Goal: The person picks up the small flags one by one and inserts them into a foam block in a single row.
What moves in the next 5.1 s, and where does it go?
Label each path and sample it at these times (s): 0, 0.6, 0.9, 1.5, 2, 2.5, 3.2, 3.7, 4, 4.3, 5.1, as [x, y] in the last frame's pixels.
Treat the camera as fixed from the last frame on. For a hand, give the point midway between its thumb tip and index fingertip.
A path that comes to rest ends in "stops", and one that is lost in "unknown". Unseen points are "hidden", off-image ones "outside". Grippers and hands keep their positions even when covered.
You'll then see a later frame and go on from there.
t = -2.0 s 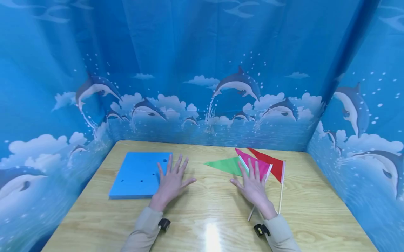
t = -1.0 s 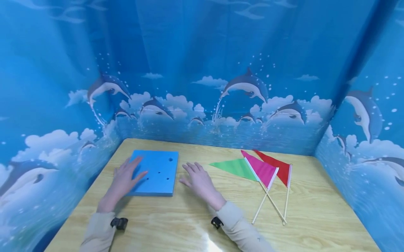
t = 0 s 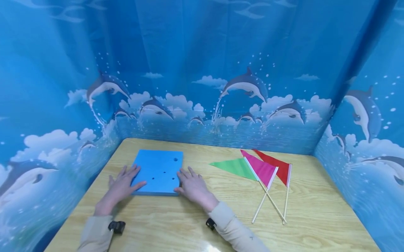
blue foam block: [158, 172] [171, 172] [179, 172] [191, 173] [205, 176] [215, 178] [218, 181] stops
small green flag: [240, 168] [240, 168] [240, 168] [240, 168] [240, 168] [240, 168] [240, 168] [240, 168] [257, 161] [256, 161] [246, 140]
left hand: [142, 175] [156, 176] [163, 176] [174, 178] [187, 180] [198, 183] [200, 186] unknown
right hand: [175, 181] [190, 182] [198, 182] [212, 183] [226, 186] [237, 188] [248, 183] [273, 185] [272, 193] [270, 196] [256, 175]

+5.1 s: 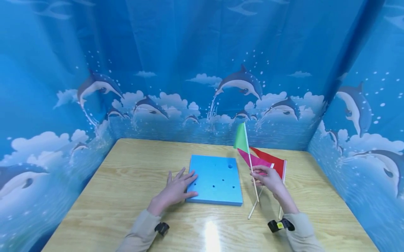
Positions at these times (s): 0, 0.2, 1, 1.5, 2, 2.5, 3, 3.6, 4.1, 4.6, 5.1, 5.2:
small green flag: [242, 139] [236, 133] [199, 123] [191, 129] [191, 134] stops
right hand: [252, 172] [245, 166] [201, 157] [194, 162] [193, 168] [194, 168] [194, 167] [218, 162] [257, 174] [263, 190] [269, 191] [269, 191]

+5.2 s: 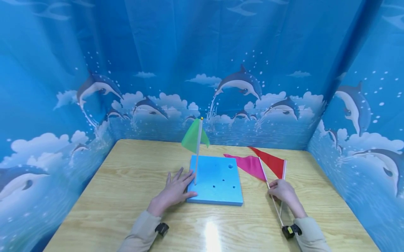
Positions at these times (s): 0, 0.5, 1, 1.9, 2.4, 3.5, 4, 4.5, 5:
small pink flag: [254, 167] [256, 149] [243, 132] [217, 132] [213, 138] stops
small red flag: [276, 165] [276, 165] [276, 165] [276, 165] [276, 165] [276, 165] [276, 165] [276, 165] [268, 164]
right hand: [269, 190] [266, 176] [242, 159] [217, 158] [214, 163] [253, 160] [282, 172] [284, 186] [283, 189]

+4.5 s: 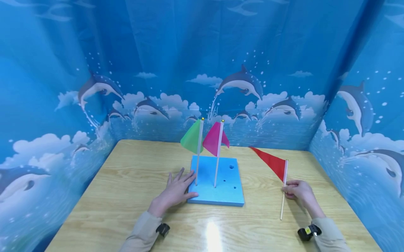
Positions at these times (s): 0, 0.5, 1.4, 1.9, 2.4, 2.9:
small red flag: [277, 165] [269, 165] [270, 143] [255, 128] [246, 132] [235, 139]
right hand: [285, 186] [284, 190] [271, 169] [251, 156] [243, 159] [237, 164]

